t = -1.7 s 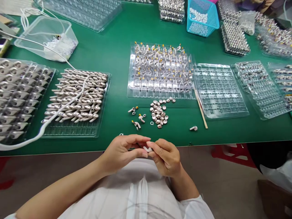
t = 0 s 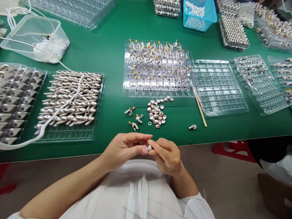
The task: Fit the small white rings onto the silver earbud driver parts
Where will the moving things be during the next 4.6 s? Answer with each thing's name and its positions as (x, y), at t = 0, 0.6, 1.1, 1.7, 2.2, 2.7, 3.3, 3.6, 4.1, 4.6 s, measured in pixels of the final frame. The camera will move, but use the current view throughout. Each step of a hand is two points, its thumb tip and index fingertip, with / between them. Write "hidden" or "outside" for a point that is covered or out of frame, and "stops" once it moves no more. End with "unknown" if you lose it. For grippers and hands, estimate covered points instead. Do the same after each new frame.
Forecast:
small white and silver earbud part: (149, 148) (149, 146) (149, 147) (151, 147) (151, 149) (149, 147) (149, 144) (149, 140) stops
left hand: (148, 149)/(152, 138) (149, 148)/(152, 136) (149, 148)/(146, 142) (145, 152)/(156, 149) (143, 153)/(153, 150) (142, 151)/(151, 149) (142, 148)/(152, 147) (143, 144)/(151, 142) (147, 140)/(150, 140) (144, 140)/(150, 142)
right hand: (153, 152)/(150, 141) (151, 152)/(149, 138) (152, 152)/(149, 141) (153, 152)/(149, 140) (152, 154)/(147, 143) (152, 152)/(147, 143) (151, 148)/(146, 140) (150, 146)/(147, 136) (154, 144)/(149, 135) (154, 144)/(148, 137)

